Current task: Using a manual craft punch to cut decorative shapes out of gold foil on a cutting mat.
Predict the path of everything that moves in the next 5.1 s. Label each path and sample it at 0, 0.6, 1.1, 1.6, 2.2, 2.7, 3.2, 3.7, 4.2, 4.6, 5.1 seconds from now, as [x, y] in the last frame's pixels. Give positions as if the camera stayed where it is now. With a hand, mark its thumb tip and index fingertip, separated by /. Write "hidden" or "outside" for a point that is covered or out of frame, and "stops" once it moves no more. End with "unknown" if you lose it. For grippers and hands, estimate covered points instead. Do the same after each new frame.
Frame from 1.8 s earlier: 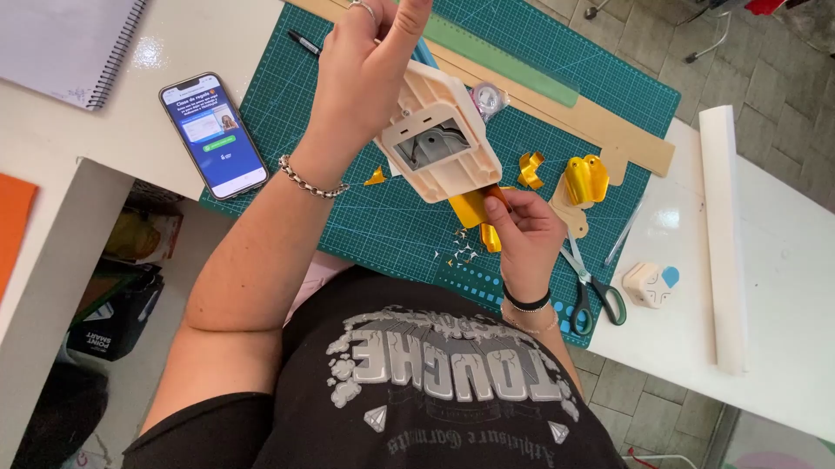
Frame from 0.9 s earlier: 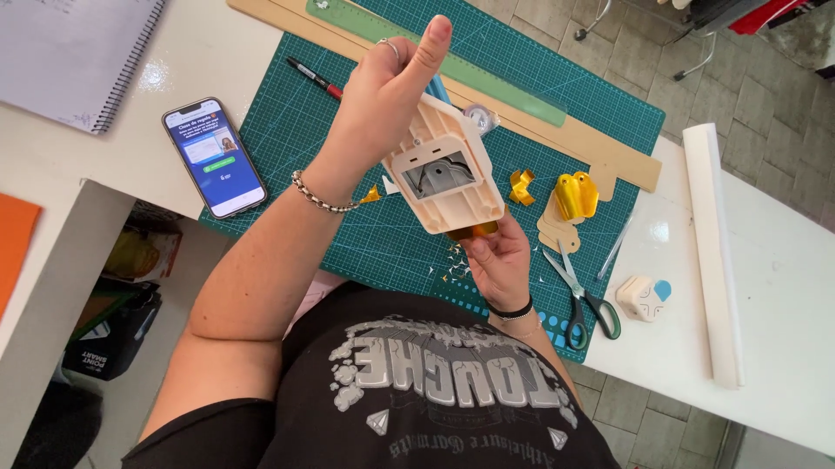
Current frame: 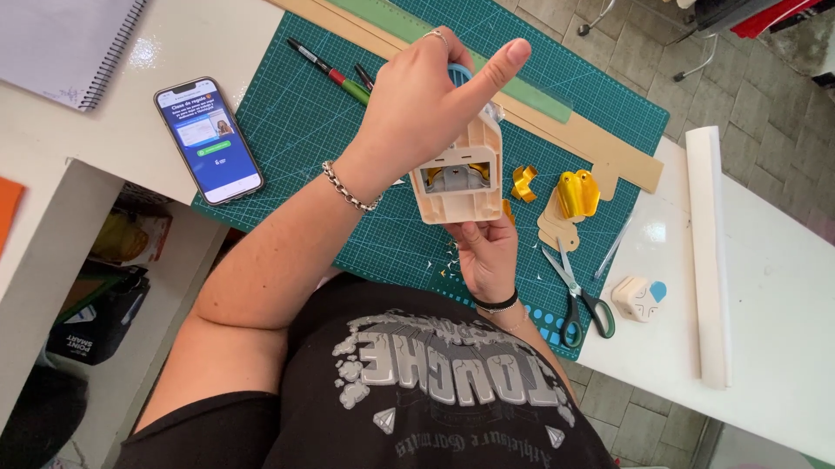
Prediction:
left hand: [512, 61]/[458, 84] [495, 96]/[483, 84] [493, 96]/[483, 91] stops

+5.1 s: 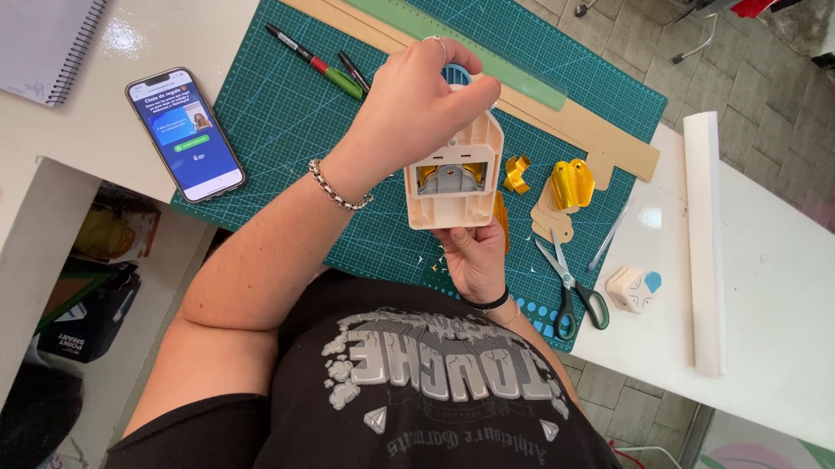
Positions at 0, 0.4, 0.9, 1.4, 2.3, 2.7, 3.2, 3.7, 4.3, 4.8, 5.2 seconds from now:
white and blue craft punch: [453, 165] [453, 159] [452, 165] [417, 142] [416, 168] [450, 167] [443, 156] [433, 152] [438, 135] [454, 115] [471, 131]
gold foil piece: [474, 172] [472, 170] [470, 236] [482, 225] [477, 248] [571, 197] [577, 207] stops
gold foil piece: hidden hidden hidden hidden hidden [544, 203] [543, 202] [567, 203] [561, 193] [492, 233] [491, 250]
left hand: [484, 87]/[474, 87] [500, 70]/[455, 75] [481, 61]/[467, 84] [373, 37]/[408, 74] [401, 62]/[454, 79] [476, 133]/[462, 126] [472, 160]/[462, 127] [447, 155]/[442, 128] [456, 64]/[437, 76] outside/[468, 29] [514, 16]/[485, 34]
right hand: [455, 230]/[463, 196] [456, 226]/[466, 196] [465, 215]/[481, 212] [472, 204]/[464, 197] [448, 227]/[452, 231] [576, 206]/[613, 213] [484, 235]/[512, 233] [522, 229]/[520, 228] [533, 225]/[533, 204] [472, 227]/[456, 240] [460, 219]/[443, 222]

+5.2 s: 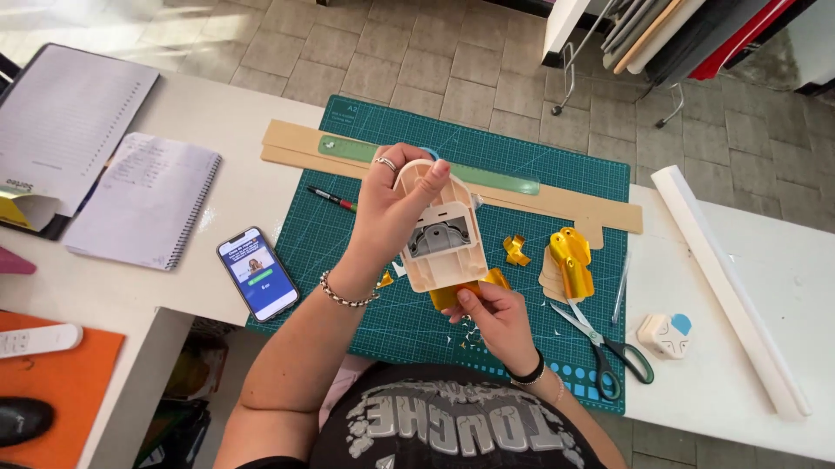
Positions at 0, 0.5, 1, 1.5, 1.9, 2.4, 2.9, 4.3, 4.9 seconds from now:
white and blue craft punch: [440, 228] [453, 239] [456, 242] [457, 241] [454, 243] [454, 244] [451, 243] [443, 235] [441, 234]
gold foil piece: [453, 296] [459, 300] [472, 244] [475, 245] [473, 247] [474, 247] [472, 247] [476, 294] [481, 296]
left hand: [444, 162]/[435, 171] [466, 177]/[451, 178] [475, 184]/[455, 181] [477, 183]/[455, 182] [473, 186]/[453, 185] [474, 186]/[453, 185] [471, 187]/[450, 187] [447, 168]/[442, 174] [410, 147]/[422, 193]
right hand: [461, 293]/[450, 299] [452, 307]/[451, 282] [462, 295]/[463, 270] [466, 295]/[466, 271] [463, 297]/[466, 274] stops

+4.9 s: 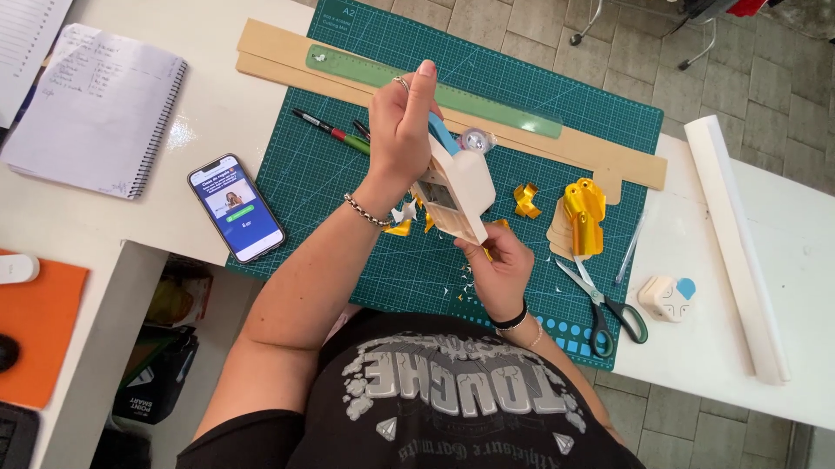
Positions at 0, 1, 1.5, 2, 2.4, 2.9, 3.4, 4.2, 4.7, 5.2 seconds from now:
white and blue craft punch: [454, 182] [440, 205] [431, 207] [407, 211] [428, 197] [438, 193] [447, 204] stops
gold foil piece: [487, 251] [586, 220] stops
gold foil piece: hidden [501, 246] [515, 247] [494, 248] [457, 259] [455, 254] [462, 234] [474, 200] stops
left hand: [426, 67]/[435, 130] [444, 125]/[440, 142] [479, 192]/[432, 157] [419, 185]/[409, 163] [424, 130]/[415, 135] [441, 125]/[424, 128] [451, 137]/[436, 138] [467, 148]/[443, 140] [468, 136]/[443, 130] [468, 137]/[445, 135]
right hand: [458, 240]/[468, 231] [524, 250]/[548, 250] [535, 252]/[538, 255] [508, 260]/[509, 238] [467, 254]/[469, 242] [474, 240]/[474, 231] [482, 240]/[482, 231] [466, 255]/[477, 222] [471, 247]/[476, 218] [469, 252]/[475, 226]

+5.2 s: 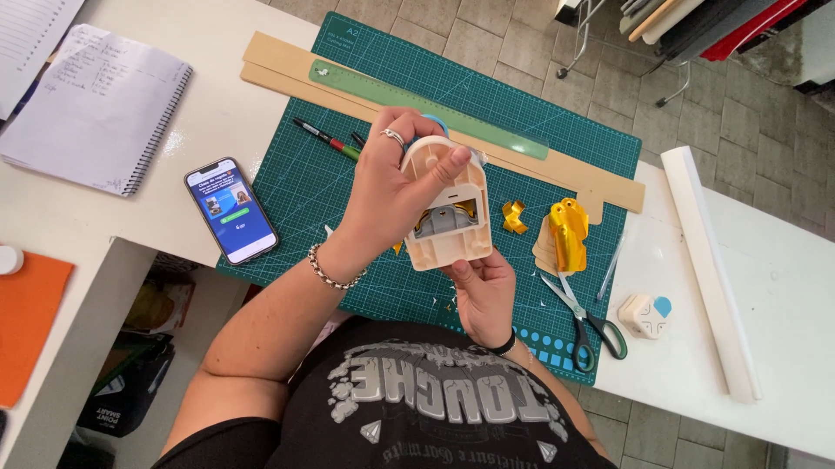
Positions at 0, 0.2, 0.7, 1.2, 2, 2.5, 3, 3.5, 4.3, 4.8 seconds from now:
white and blue craft punch: [447, 206] [447, 206] [446, 205] [446, 206] [445, 208] [445, 209] [443, 208] [419, 211] [430, 198] [425, 200]
gold foil piece: [466, 208] [466, 209] [467, 207] [466, 208] [468, 210] [468, 211] [466, 212] [450, 207] [472, 264] [473, 268]
left hand: [464, 146]/[442, 144] [466, 148]/[442, 144] [463, 147]/[440, 142] [465, 148]/[441, 144] [465, 151]/[442, 144] [467, 153]/[444, 144] [464, 156]/[440, 138] [428, 135]/[415, 181] [371, 106]/[409, 146] [372, 113]/[417, 129]
right hand: [458, 261]/[465, 237] [458, 261]/[466, 235] [457, 259]/[464, 236] [456, 260]/[464, 236] [455, 261]/[462, 240] [456, 263]/[463, 239] [454, 262]/[461, 239] [449, 254]/[462, 228] [443, 248]/[457, 233] [439, 254]/[449, 248]

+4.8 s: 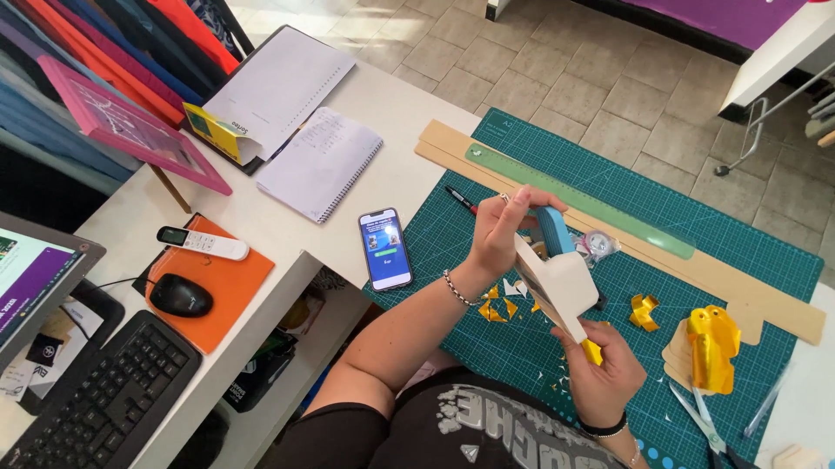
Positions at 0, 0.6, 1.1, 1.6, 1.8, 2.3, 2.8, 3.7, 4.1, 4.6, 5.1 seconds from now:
white and blue craft punch: [557, 274] [547, 309] [548, 309] [526, 302] [518, 296] [552, 241] [564, 244] [573, 257] [567, 255] [578, 255] [579, 259]
gold foil piece: [592, 350] [797, 366] [727, 345] [714, 345] stops
gold foil piece: hidden [637, 345] [637, 345] [608, 349] [625, 346] [589, 310] [590, 312] [593, 266] [587, 262] [589, 268] [593, 271]
left hand: [525, 194]/[561, 212] [550, 299]/[555, 280] [561, 306]/[557, 282] [528, 343]/[550, 289] [528, 317]/[537, 286] [546, 187]/[544, 193] [559, 192]/[555, 196] [592, 208]/[576, 209] [588, 210]/[574, 208] [588, 192]/[582, 185] [590, 194]/[584, 187]
right hand: [557, 328]/[569, 324] [794, 377]/[786, 389] [715, 364]/[756, 380] [629, 371]/[635, 384] [648, 360]/[652, 363] [598, 315]/[604, 306] [614, 311]/[610, 301] [578, 317]/[580, 292] [576, 319]/[579, 283] [567, 325]/[570, 296] [564, 329]/[572, 304]

